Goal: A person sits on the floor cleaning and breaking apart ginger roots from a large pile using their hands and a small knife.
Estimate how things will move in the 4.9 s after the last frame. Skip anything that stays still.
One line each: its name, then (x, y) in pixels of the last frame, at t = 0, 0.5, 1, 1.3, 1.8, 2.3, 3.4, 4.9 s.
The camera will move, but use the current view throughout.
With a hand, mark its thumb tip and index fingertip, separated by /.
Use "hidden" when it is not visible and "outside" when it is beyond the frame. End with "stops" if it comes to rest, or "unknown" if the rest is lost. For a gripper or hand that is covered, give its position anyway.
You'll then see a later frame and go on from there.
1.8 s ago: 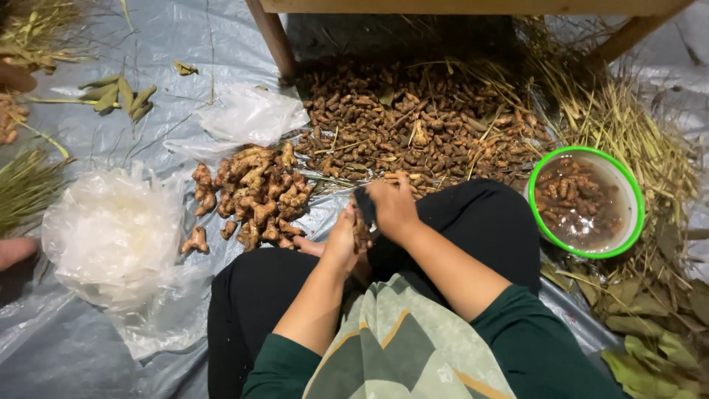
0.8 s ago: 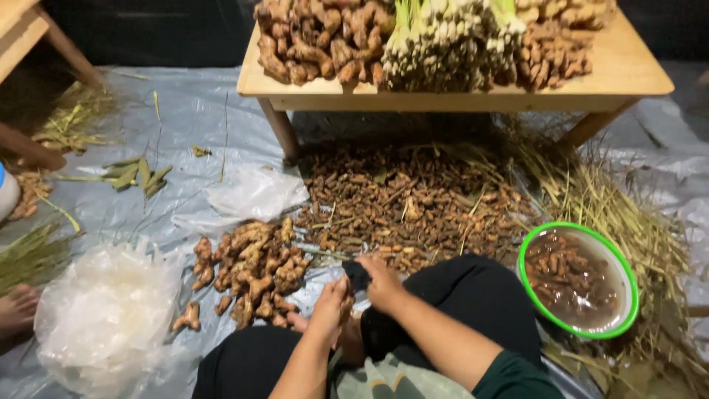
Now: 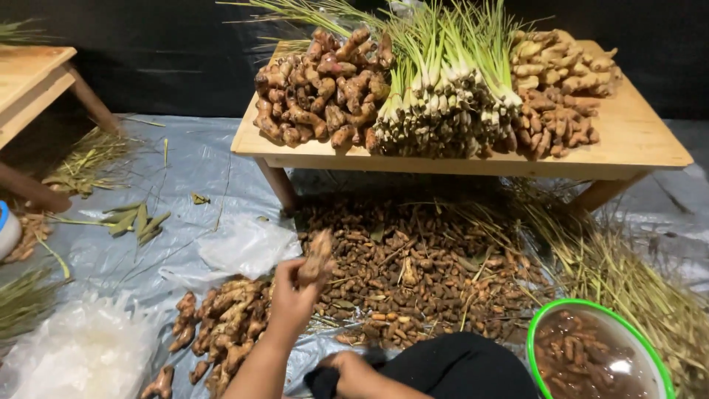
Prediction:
black cloth: (323, 380) (326, 367) (328, 355) (329, 349) (336, 328) (347, 332) (314, 361) (366, 330)
knobby ginger root: (317, 257) (367, 64) (346, 86) hidden hidden hidden hidden hidden
small ginger piece: (199, 371) (199, 371) (199, 371) (199, 371) (199, 371) hidden hidden (318, 353)
left hand: (321, 281)/(306, 263) (359, 88)/(363, 70) (352, 120)/(346, 122) (261, 252)/(263, 240) (171, 341)/(169, 336) (196, 341)/(193, 339) (326, 365)/(315, 336) (309, 351)/(310, 331)

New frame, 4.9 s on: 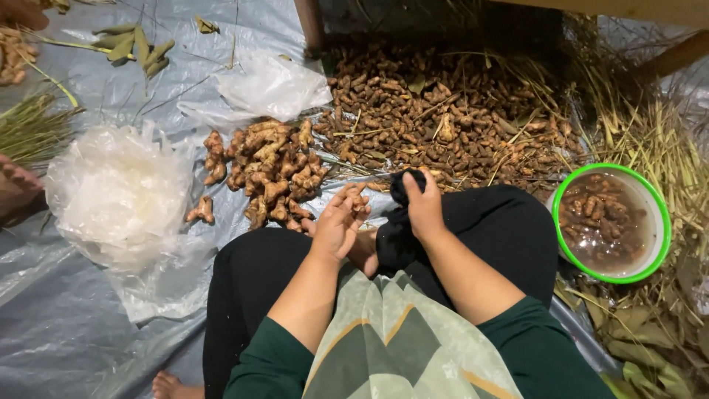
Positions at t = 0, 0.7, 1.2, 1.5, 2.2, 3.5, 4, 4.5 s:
black cloth: (405, 187) (361, 210) (370, 204) (379, 208) (376, 204) (394, 196) (404, 182) (400, 179)
small ginger piece: (359, 204) (363, 214) (366, 221) (367, 225) (365, 208) (362, 208) (371, 217) (360, 198)
left hand: (351, 201)/(351, 184) (362, 207)/(366, 198) (360, 207)/(367, 206) (373, 214)/(376, 206) (380, 217)/(370, 199) (365, 207)/(359, 193) (372, 209)/(374, 203) (357, 203)/(356, 189)
right hand: (407, 177)/(406, 175) (379, 201)/(374, 189) (385, 196)/(377, 185) (384, 193)/(372, 184) (375, 197)/(369, 199) (387, 190)/(391, 186) (399, 176)/(399, 174) (398, 181)/(404, 169)

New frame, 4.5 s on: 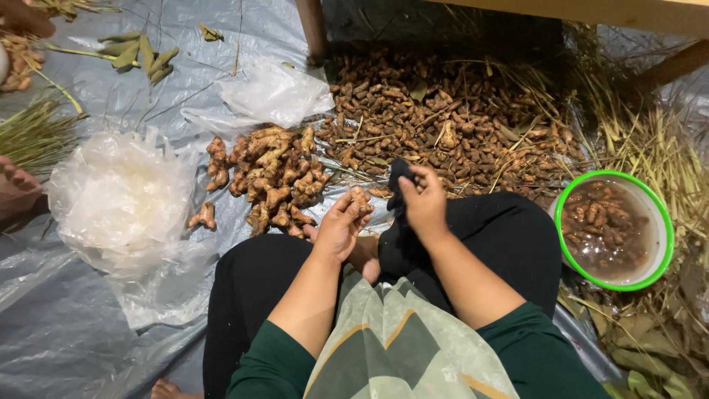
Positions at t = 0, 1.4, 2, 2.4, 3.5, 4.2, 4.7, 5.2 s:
black cloth: (400, 181) (370, 206) (361, 207) (399, 181) (366, 194) (367, 197) (369, 219) (371, 234)
small ginger piece: (360, 201) hidden hidden (332, 181) outside (280, 47) (272, 30) (262, 10)
left hand: (357, 205)/(356, 191) (368, 219)/(362, 203) (352, 209)/(356, 213) (342, 176)/(338, 173) outside (269, 79)/(272, 70) (289, 49)/(283, 43) (273, 13)/(254, 6)
right hand: (397, 183)/(404, 171) (366, 200)/(366, 201) (362, 208)/(363, 202) (415, 159)/(407, 160) (369, 173)/(362, 177) (364, 181)/(358, 184) unknown

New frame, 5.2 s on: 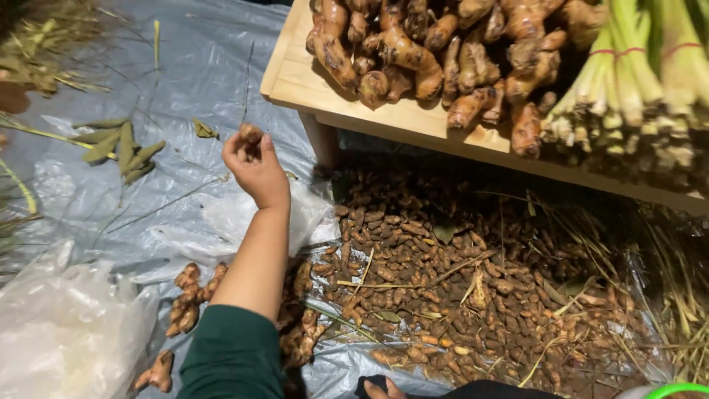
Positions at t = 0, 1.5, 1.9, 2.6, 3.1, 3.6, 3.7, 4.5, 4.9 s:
black cloth: (371, 386) outside (375, 392) outside outside outside outside outside outside
Y-shaped ginger root: (156, 372) hidden (165, 354) outside outside outside outside hidden hidden
left hand: (267, 141)/(241, 133) (153, 319)/(158, 327) (175, 377)/(149, 365) outside outside outside outside outside outside
right hand: (369, 383)/(366, 380) outside/(370, 384) (382, 375)/(379, 360) outside outside outside outside outside outside

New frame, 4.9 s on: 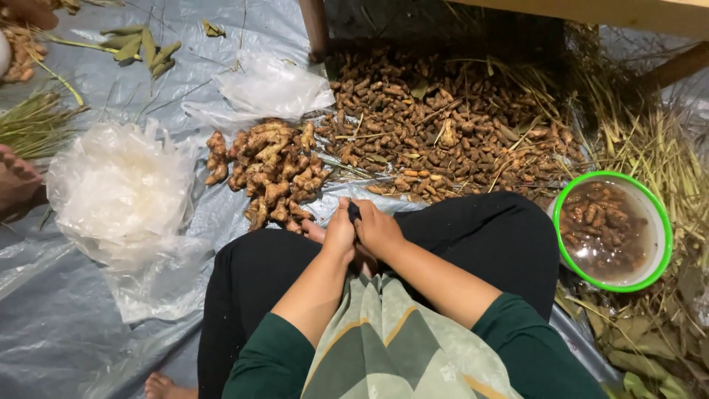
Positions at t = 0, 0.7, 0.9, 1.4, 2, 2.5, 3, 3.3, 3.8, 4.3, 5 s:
black cloth: (353, 212) (363, 206) (396, 196) (390, 203) (368, 200) (392, 195) (349, 210) (348, 210) (352, 210) (354, 216) (365, 221)
Y-shaped ginger root: hidden (353, 206) (360, 204) (361, 219) (366, 223) (352, 210) (348, 211) (345, 211) (342, 211) (330, 205) (329, 200)
left hand: (339, 197)/(356, 201) (342, 195)/(359, 203) (353, 193)/(357, 192) (356, 198)/(360, 206) (360, 206)/(372, 217) (327, 194)/(354, 191) (323, 193)/(353, 202) (323, 198)/(342, 202) (323, 203)/(324, 207) (307, 192)/(322, 196) (305, 185)/(323, 190)
right hand: (355, 219)/(356, 208) (368, 205)/(369, 198) (407, 184)/(414, 178) (397, 190)/(387, 187) (374, 205)/(365, 190) (398, 191)/(400, 183) (357, 215)/(348, 208) (354, 214)/(346, 208) (356, 217)/(349, 211) (361, 221)/(360, 213) (375, 214)/(374, 211)

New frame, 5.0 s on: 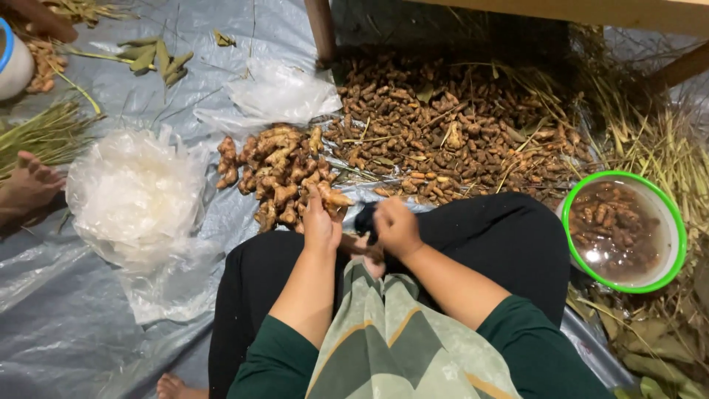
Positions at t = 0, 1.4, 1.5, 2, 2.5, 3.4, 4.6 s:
black cloth: (367, 219) (353, 207) (357, 205) (360, 196) (374, 201) (375, 224) (353, 218)
Y-shaped ginger root: (331, 199) (350, 228) (344, 213) (356, 214) (360, 214) (362, 209) outside
left hand: (307, 185)/(325, 189) (336, 191)/(348, 202) (330, 190)/(344, 203) (342, 196)/(363, 219) (346, 199)/(348, 205) (368, 209)/(359, 194) outside
right hand: (376, 212)/(376, 209) (350, 220)/(351, 218) (357, 214)/(361, 211) (364, 197)/(363, 190) (390, 188)/(378, 188) (377, 195)/(371, 202) (358, 202)/(348, 208)

